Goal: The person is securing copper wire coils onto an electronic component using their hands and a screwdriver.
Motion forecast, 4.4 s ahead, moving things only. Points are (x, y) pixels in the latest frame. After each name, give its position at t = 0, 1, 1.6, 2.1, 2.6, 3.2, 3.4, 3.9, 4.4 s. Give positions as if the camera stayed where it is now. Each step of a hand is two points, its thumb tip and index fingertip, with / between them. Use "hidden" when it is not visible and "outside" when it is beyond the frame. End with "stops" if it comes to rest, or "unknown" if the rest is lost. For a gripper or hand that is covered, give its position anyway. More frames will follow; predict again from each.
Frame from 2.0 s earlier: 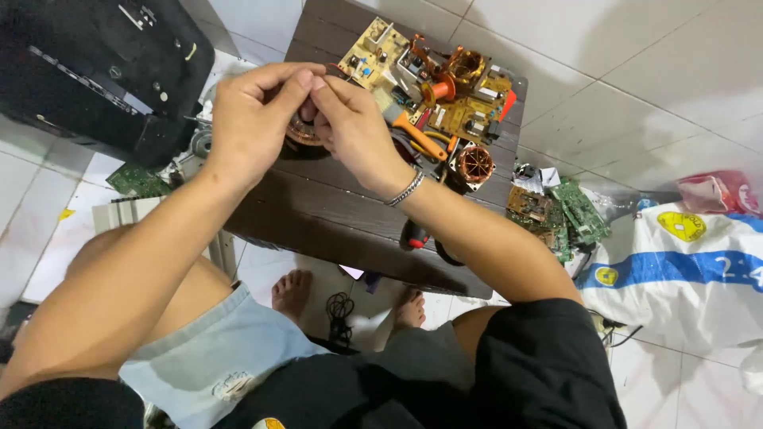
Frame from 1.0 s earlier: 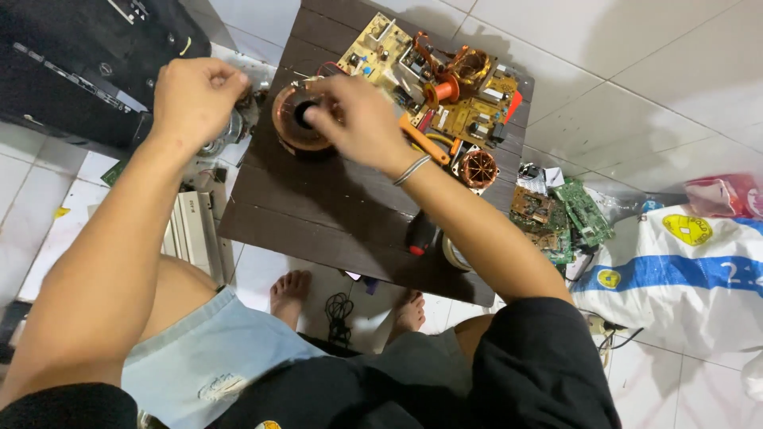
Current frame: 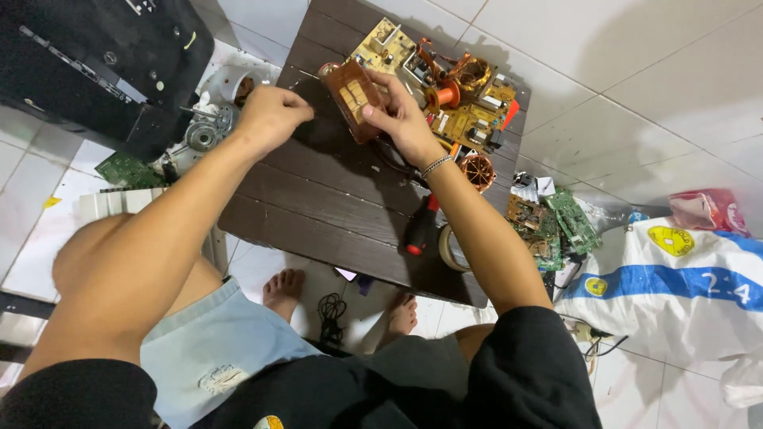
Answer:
toroidal copper-wound transformer: (354, 101) (339, 107) (343, 118) (346, 120) (337, 127) (331, 129) stops
left hand: (307, 114)/(306, 116) (315, 121)/(317, 122) (330, 131)/(325, 132) (330, 132)/(325, 139) (297, 136)/(292, 146) (280, 130)/(282, 140) (277, 136)/(277, 142) (277, 140)/(273, 144) (290, 112)/(278, 119)
right hand: (364, 112)/(365, 75) (331, 137)/(343, 90) (346, 112)/(347, 109) (350, 115)/(345, 117) (345, 122)/(347, 122) (326, 128)/(331, 126) (332, 120)/(338, 121) (336, 117)/(337, 113) (328, 112)/(329, 114)

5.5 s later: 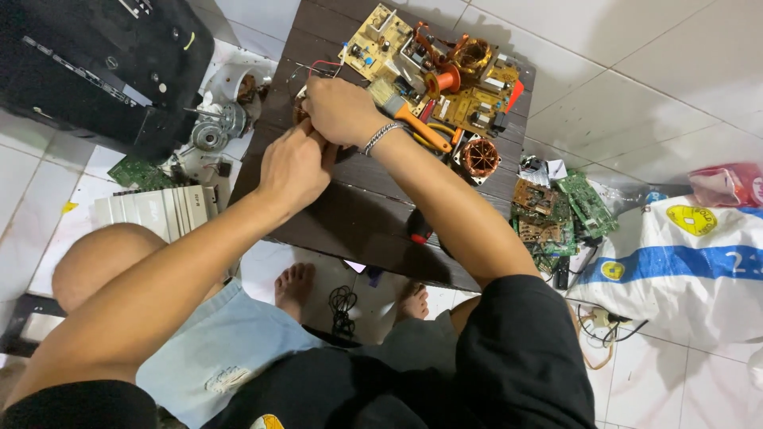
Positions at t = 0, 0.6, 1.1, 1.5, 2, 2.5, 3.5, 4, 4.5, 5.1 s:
left hand: (332, 147)/(329, 132) (311, 118)/(300, 111) (297, 113)/(295, 111) (297, 123)/(292, 126) (298, 131)/(301, 133) (313, 114)/(315, 96) (291, 117)/(310, 104) (297, 110)/(291, 105) (307, 123)/(304, 126) (295, 109)/(290, 111)
right hand: (310, 103)/(321, 106) (316, 106)/(316, 107) (322, 120)/(321, 117) (322, 109)/(325, 106) (311, 100)/(307, 96) (347, 107)/(341, 101) (311, 104)/(339, 112) (321, 104)/(327, 105) (315, 75)/(320, 111) (324, 120)/(335, 122)

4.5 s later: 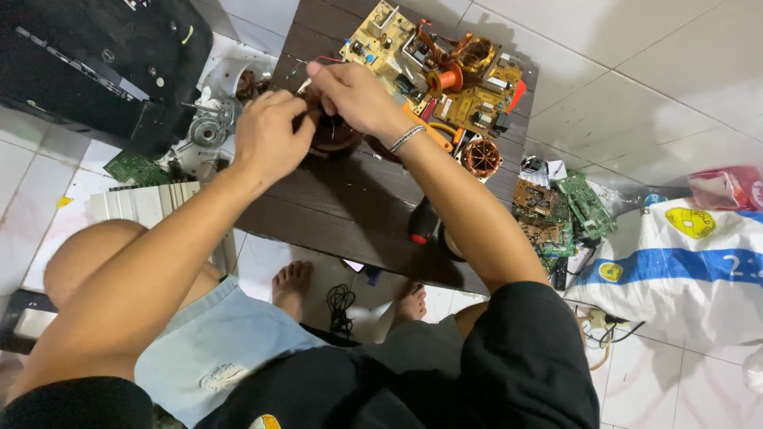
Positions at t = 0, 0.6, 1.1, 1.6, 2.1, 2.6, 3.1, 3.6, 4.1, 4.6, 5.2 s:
toroidal copper-wound transformer: (331, 124) (331, 124) (331, 124) (331, 124) (331, 124) (331, 124) (331, 124) (331, 124) (331, 124) (323, 112) (336, 96)
thin copper wire strand: (333, 127) hidden hidden hidden (321, 95) (310, 90) hidden hidden hidden hidden hidden
left hand: (305, 117)/(302, 121) (293, 103)/(288, 105) (299, 134)/(310, 127) (284, 106)/(297, 99) (291, 110)/(289, 108) (291, 112)/(283, 117) (275, 97)/(284, 99) (281, 91)/(280, 99) (276, 95)/(275, 101) (276, 113)/(281, 111) (300, 94)/(299, 99)
right hand: (315, 68)/(318, 105) (323, 115)/(334, 116) (299, 93)/(309, 88) (317, 136)/(314, 128) (353, 88)/(348, 94) (343, 61)/(334, 74) (283, 145)/(271, 139) (296, 137)/(298, 99) (298, 136)/(297, 105) (296, 145)/(309, 92) (332, 99)/(356, 48)

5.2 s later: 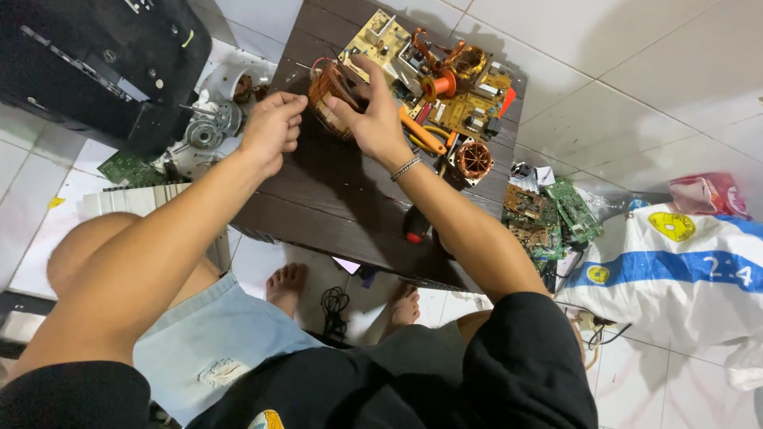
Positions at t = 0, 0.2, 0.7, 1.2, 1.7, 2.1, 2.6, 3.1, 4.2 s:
toroidal copper-wound transformer: (339, 99) (345, 91) (345, 98) (359, 96) (378, 97) (377, 99) (379, 96) (361, 92) (349, 90)
left hand: (300, 99)/(299, 104) (304, 103)/(305, 105) (340, 104)/(335, 113) (340, 109)/(345, 108) (345, 98)/(355, 97) (350, 105)/(356, 101) (359, 99)/(356, 107) (349, 72)/(338, 84) (315, 68)/(320, 75)
right hand: (332, 105)/(355, 56) (347, 87)/(363, 52) (342, 93)/(357, 75) (356, 90)/(375, 115) (383, 86)/(393, 105) (386, 90)/(390, 105) (386, 91)/(390, 105) (363, 100)/(366, 106) (386, 100)/(395, 88)

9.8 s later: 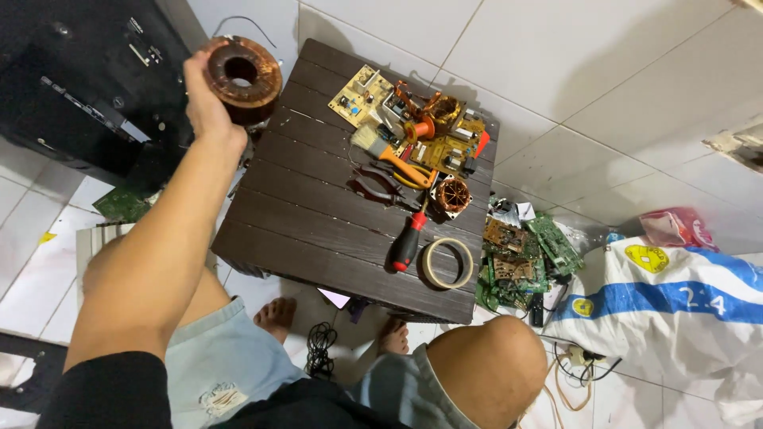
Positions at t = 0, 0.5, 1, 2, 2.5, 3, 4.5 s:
toroidal copper-wound transformer: (242, 79) (313, 117) (319, 126) (341, 132) stops
thin copper wire strand: hidden hidden hidden (477, 144) (461, 136) (496, 145) (284, 212)
left hand: (196, 59)/(221, 54) (301, 85)/(294, 111) (297, 114)/(273, 127) (470, 170)/(478, 156) (450, 143)/(454, 140) (420, 131)/(416, 155) (187, 221)/(207, 192)

